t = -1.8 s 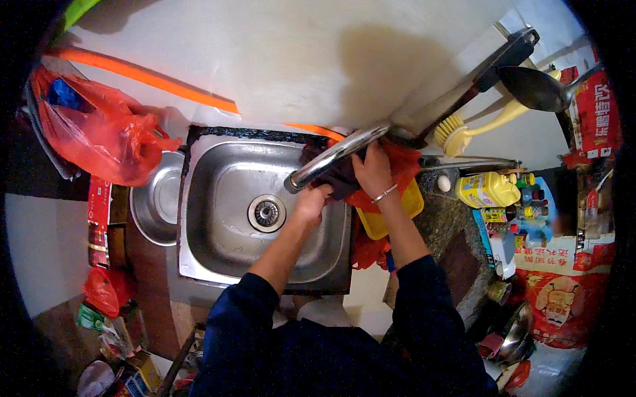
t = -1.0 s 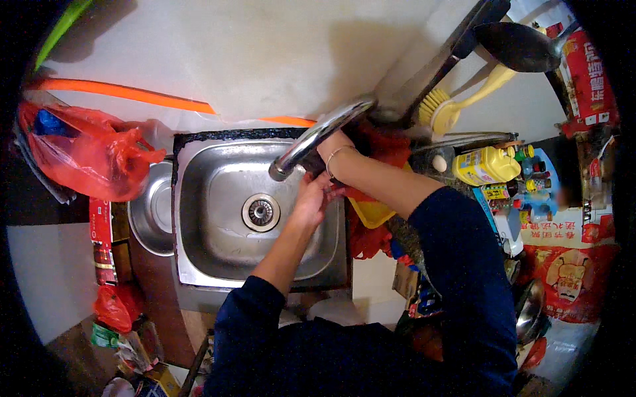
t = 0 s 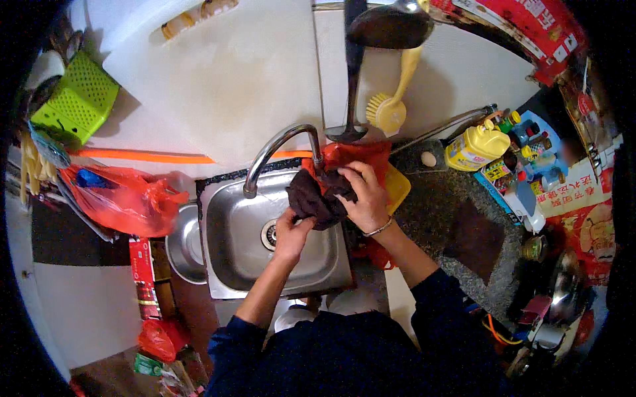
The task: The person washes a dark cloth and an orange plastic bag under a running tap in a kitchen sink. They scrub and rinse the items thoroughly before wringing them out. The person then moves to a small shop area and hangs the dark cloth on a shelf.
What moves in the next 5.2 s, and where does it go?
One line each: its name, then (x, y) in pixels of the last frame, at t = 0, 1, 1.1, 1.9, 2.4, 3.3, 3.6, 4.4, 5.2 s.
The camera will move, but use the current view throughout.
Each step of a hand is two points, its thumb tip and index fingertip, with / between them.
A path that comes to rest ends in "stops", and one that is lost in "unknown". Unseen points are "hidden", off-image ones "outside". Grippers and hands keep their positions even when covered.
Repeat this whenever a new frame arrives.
dark brown cloth: (318, 198) (270, 167) (271, 170) (276, 144) (299, 174) (268, 162) (302, 167) (265, 155) (252, 161)
left hand: (314, 218)/(313, 205) (263, 194)/(260, 176) (265, 197)/(261, 179) (258, 197)/(252, 192) (252, 176)/(244, 182) (246, 160)/(254, 171) (245, 155)/(255, 168) (250, 153)/(249, 134) (214, 163)/(227, 145)
right hand: (342, 194)/(345, 169) (285, 146)/(294, 122) (292, 151)/(302, 125) (278, 143)/(287, 121) (305, 164)/(316, 146) (273, 152)/(279, 131) (305, 172)/(317, 149) (255, 154)/(260, 143) (252, 161)/(247, 156)

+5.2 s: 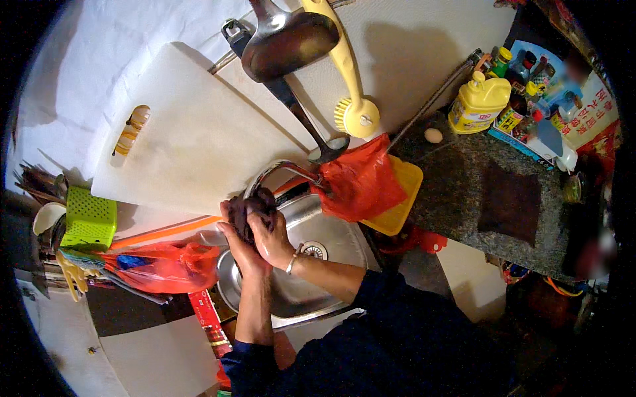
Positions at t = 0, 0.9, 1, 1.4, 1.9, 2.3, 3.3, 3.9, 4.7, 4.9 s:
dark brown cloth: (248, 211) (292, 266) (297, 273) (300, 266) (289, 266) (267, 271) (263, 242) (262, 241) (261, 237) (265, 241)
left hand: (214, 227)/(224, 203) (262, 248)/(284, 241) (281, 255)/(298, 251) (293, 253)/(298, 251) (285, 256)/(288, 252) (256, 248)/(261, 243) (270, 209)/(265, 201) (254, 224)/(257, 213) (258, 230)/(252, 220) (234, 227)/(247, 214)
right hand: (246, 214)/(242, 209) (285, 263)/(285, 246) (292, 268)/(291, 246) (320, 206)/(319, 198) (283, 228)/(279, 221) (309, 218)/(308, 213) (264, 195)/(230, 191) (266, 186)/(226, 184) (255, 190)/(225, 183) (265, 196)/(234, 192)

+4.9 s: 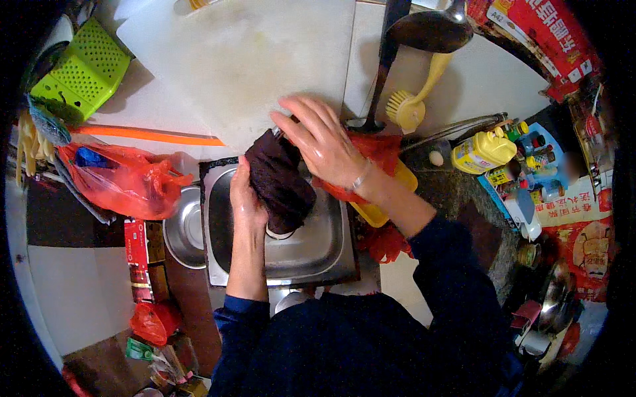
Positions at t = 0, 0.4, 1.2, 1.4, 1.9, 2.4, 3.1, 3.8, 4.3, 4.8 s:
dark brown cloth: (279, 183) (255, 195) (283, 219) (288, 217) (290, 207) (278, 223) stops
orange plastic bag: (366, 164) (356, 165) (353, 169) (353, 170) (357, 168) (356, 165) (358, 162) (342, 171) (348, 179) (343, 178)
left hand: (240, 157)/(259, 149) (204, 172)/(207, 174) (287, 241)/(274, 223) (283, 230)/(277, 221) (274, 212)/(274, 196) (320, 190)/(309, 174) (331, 195)/(330, 185) (310, 177)/(310, 170) (310, 189)/(308, 178) (315, 183)/(315, 176)
right hand: (301, 137)/(280, 116) (356, 197)/(354, 185) (353, 134)/(354, 134) (357, 137)/(358, 136) (297, 210)/(298, 198) (328, 186)/(326, 173) (357, 150)/(357, 147) (352, 205)/(352, 192) (382, 151)/(387, 144) (370, 156)/(373, 150)

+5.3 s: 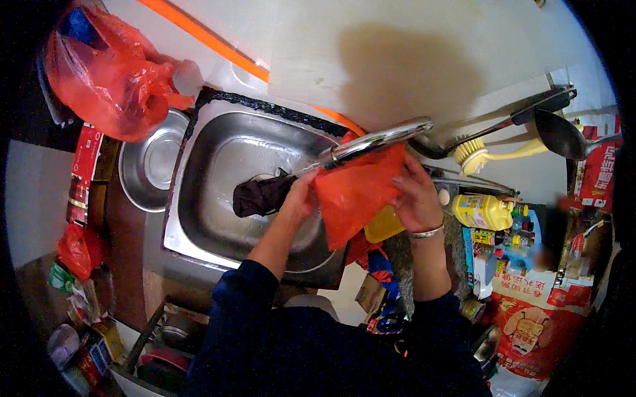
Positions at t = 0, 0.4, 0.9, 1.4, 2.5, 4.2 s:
orange plastic bag: (358, 191) (367, 195) (377, 190) (391, 189) (406, 172) (409, 174)
left hand: (320, 175)/(325, 165) (333, 193)/(333, 175) (328, 175)/(328, 166) (354, 181)/(356, 161) (330, 202)/(339, 185) (335, 171)/(349, 144)
right hand: (396, 179)/(395, 152) (406, 193)/(410, 157) (431, 192)/(433, 164) (401, 212)/(426, 185) (423, 171)/(425, 156) (430, 171)/(432, 154)

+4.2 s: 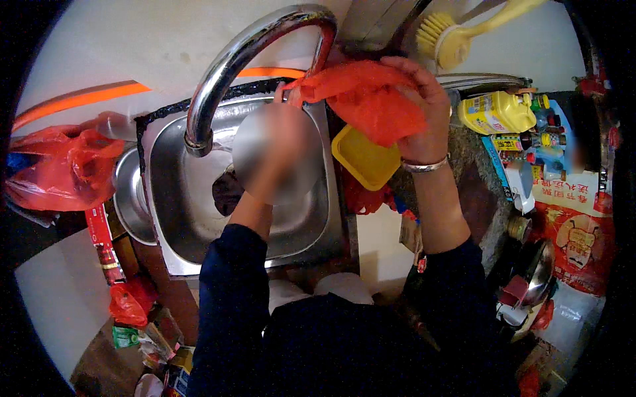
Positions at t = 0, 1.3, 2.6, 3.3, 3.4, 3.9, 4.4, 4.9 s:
left hand: (304, 128)/(303, 93) (289, 115)/(290, 94) (285, 128)/(293, 100) (315, 125)/(318, 108) (314, 128)/(317, 108) (315, 119)/(316, 93) (313, 124)/(318, 94) (296, 135)/(284, 119)
right hand: (395, 84)/(388, 62) (394, 86)/(386, 63) (391, 87)/(383, 62) (392, 86)/(384, 63) (393, 86)/(385, 63) (399, 85)/(389, 62) (407, 77)/(395, 60) (402, 94)/(394, 73)

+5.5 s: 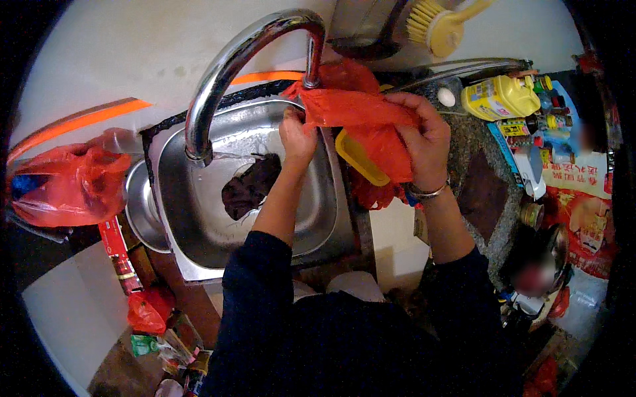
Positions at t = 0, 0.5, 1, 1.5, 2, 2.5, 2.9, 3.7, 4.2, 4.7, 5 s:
dark brown cloth: (252, 187) (252, 191) (269, 162) (273, 136) (256, 136) (253, 149) (277, 133) (269, 136) (272, 134) (295, 127) (294, 127)
orange plastic bag: (363, 119) (362, 110) (382, 99) (390, 95) (386, 97) (381, 91) (378, 95) (384, 92) (377, 95) (377, 101) (373, 108)
left hand: (316, 111)/(301, 114) (279, 167)/(264, 158) (273, 129)/(266, 120) (271, 114)/(266, 104) (306, 110)/(298, 88) (309, 129)/(311, 107) (338, 129)/(336, 109) (313, 130)/(318, 111) (313, 132)/(325, 107) (280, 119)/(284, 91) (289, 114)/(289, 89)
right hand: (397, 121)/(392, 101) (409, 116)/(404, 94) (421, 87)/(406, 71) (427, 78)/(411, 67) (412, 81)/(394, 72) (396, 74)/(376, 64) (414, 75)/(393, 61) (416, 73)/(403, 62) (413, 78)/(399, 62) (409, 88)/(400, 72) (399, 98)/(390, 81)

